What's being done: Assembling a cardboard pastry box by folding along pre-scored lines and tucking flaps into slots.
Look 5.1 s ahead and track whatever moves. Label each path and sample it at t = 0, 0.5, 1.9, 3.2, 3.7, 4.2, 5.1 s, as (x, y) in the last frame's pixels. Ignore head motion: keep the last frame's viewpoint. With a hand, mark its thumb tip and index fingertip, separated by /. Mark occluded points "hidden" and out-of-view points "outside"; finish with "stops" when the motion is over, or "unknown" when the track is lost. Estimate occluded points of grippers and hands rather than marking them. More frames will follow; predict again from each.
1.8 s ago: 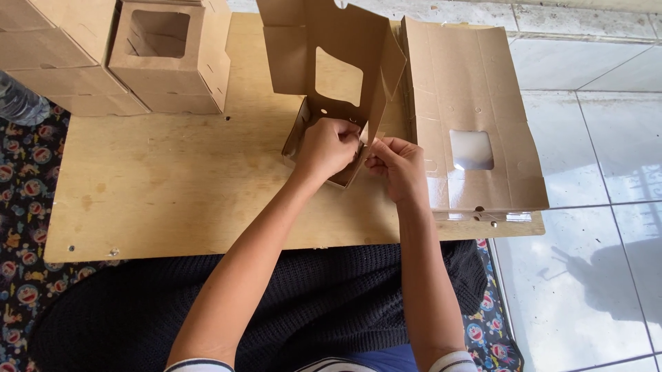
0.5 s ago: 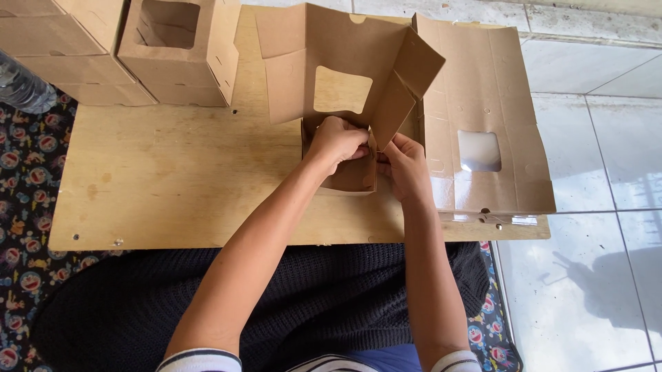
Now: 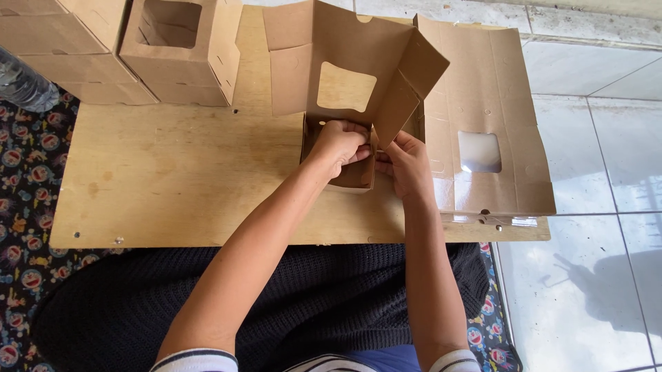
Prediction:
brown cardboard pastry box with window: (346, 103) (345, 104) (318, 121) (346, 113) (344, 103) (342, 104) (356, 115)
left hand: (370, 135)/(369, 132) (373, 139)/(371, 137) (276, 102)/(276, 89) (315, 137)/(317, 136) (327, 140)/(325, 138) (326, 135)/(325, 135) (313, 141)/(316, 134)
right hand: (374, 135)/(372, 138) (369, 134)/(369, 140) (302, 59)/(299, 9) (327, 145)/(330, 151) (337, 141)/(339, 138) (340, 142)/(330, 131) (337, 138)/(340, 143)

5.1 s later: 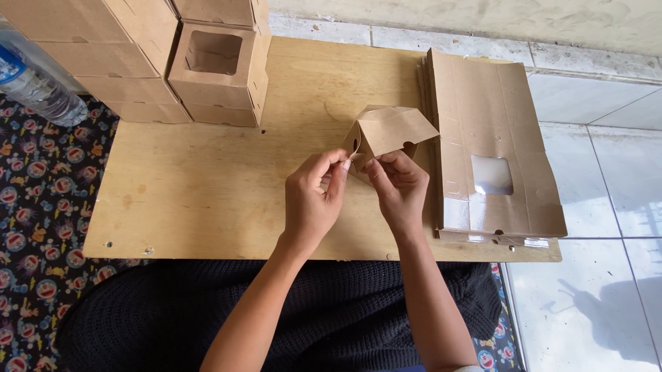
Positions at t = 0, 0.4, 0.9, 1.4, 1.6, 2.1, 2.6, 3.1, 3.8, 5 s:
brown cardboard pastry box with window: (385, 139) (386, 144) (385, 151) (386, 159) (385, 156) (384, 159) (391, 162) (403, 170) (371, 156) (355, 140)
left hand: (346, 162)/(348, 155) (345, 159)/(349, 154) (334, 148)/(335, 148) (333, 144)/(323, 121) (334, 146)/(339, 131) (342, 144)/(341, 140) (345, 155)/(341, 148) (350, 159)/(366, 125) (318, 134)/(344, 98) (396, 162)/(385, 149)
right hand: (366, 159)/(368, 164) (355, 156)/(358, 159) (343, 153)/(347, 160) (343, 149)/(343, 164) (344, 147)/(343, 163) (351, 137)/(341, 147) (383, 162)/(376, 160) (391, 156)/(403, 140) (420, 173)/(416, 162) (414, 150)/(446, 155)

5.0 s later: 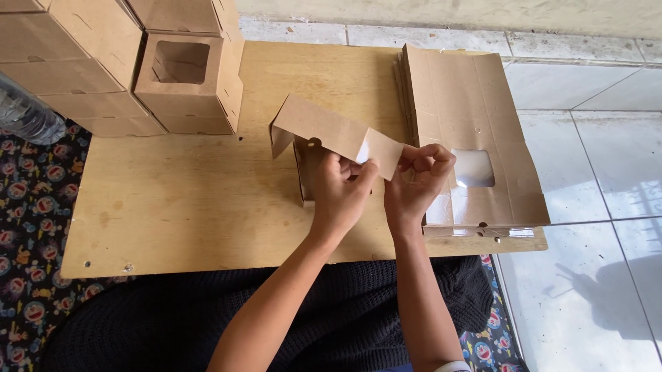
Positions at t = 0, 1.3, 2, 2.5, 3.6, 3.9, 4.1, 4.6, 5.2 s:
left hand: (371, 165)/(361, 152) (342, 163)/(350, 151) (346, 160)/(356, 147) (347, 160)/(354, 145) (344, 156)/(342, 150) (344, 157)/(343, 150) (347, 158)/(345, 152) (349, 161)/(350, 155) (349, 161)/(352, 153)
right hand: (390, 151)/(421, 154) (363, 153)/(360, 159) (362, 159)/(363, 160) (360, 157)/(362, 161) (359, 159)/(363, 168) (359, 160)/(363, 169) (358, 159)/(364, 168) (361, 161)/(367, 170) (359, 157)/(363, 164)

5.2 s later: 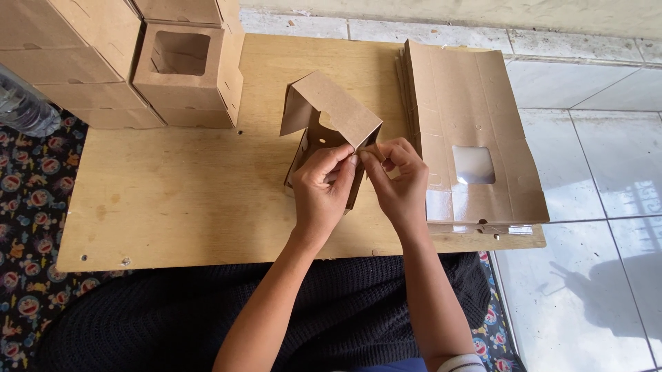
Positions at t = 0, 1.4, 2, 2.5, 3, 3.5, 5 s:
brown cardboard pastry box with window: (329, 134) (337, 140) (333, 142) (335, 147) (343, 144) (344, 144) (352, 168)
left hand: (352, 156)/(356, 148) (359, 162)/(364, 160) (357, 156)/(359, 156) (364, 163)/(360, 161) (374, 158)/(370, 157) (383, 158)/(374, 164) (319, 174)/(278, 137)
right hand: (362, 153)/(366, 160) (373, 159)/(376, 161) (375, 158)/(374, 157) (374, 167)/(382, 158) (383, 162)/(387, 157) (380, 171)/(392, 154) (390, 151)/(394, 152)

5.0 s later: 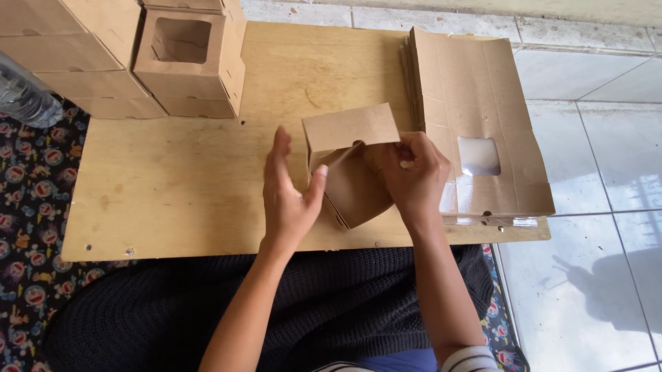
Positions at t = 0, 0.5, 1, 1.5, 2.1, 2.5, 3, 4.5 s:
brown cardboard pastry box with window: (354, 160) (349, 154) (357, 163) (350, 151) (354, 145) (347, 141) (356, 162) (348, 170)
left hand: (321, 166)/(279, 129) (310, 145)/(307, 131) (313, 155)/(320, 139) (307, 139)/(315, 125) (303, 133)/(312, 121) (303, 134)/(306, 119) (304, 144)/(320, 131) (337, 191)/(309, 142)
right hand: (392, 143)/(397, 144) (375, 157)/(406, 133) (357, 165)/(346, 168) (375, 159)/(390, 159) (393, 133)/(399, 144) (396, 124)/(394, 119) (394, 161)/(399, 119) (364, 194)/(388, 159)

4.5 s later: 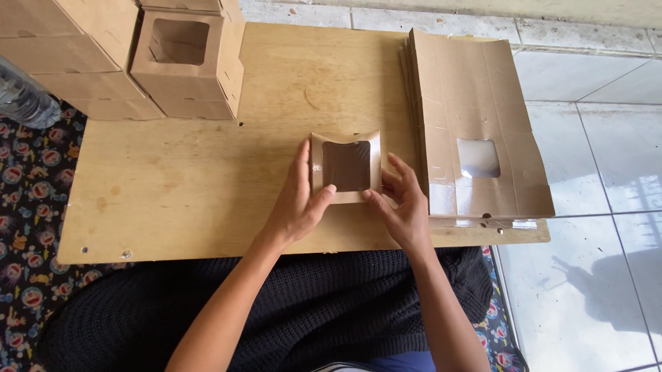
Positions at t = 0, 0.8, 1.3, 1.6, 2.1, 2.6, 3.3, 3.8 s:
brown cardboard pastry box with window: (346, 167) (343, 147) stops
left hand: (336, 188)/(307, 139) (316, 124)/(327, 117) (317, 121)/(324, 124) (344, 140)/(325, 124) (338, 128)/(321, 119) (330, 117)/(327, 117) stops
right hand: (362, 192)/(387, 156) (355, 132)/(364, 116) (367, 124)/(369, 122) (363, 122)/(368, 120) (352, 129)/(372, 118) (369, 114)/(366, 115) (339, 133)/(343, 122) (340, 127)/(343, 124)

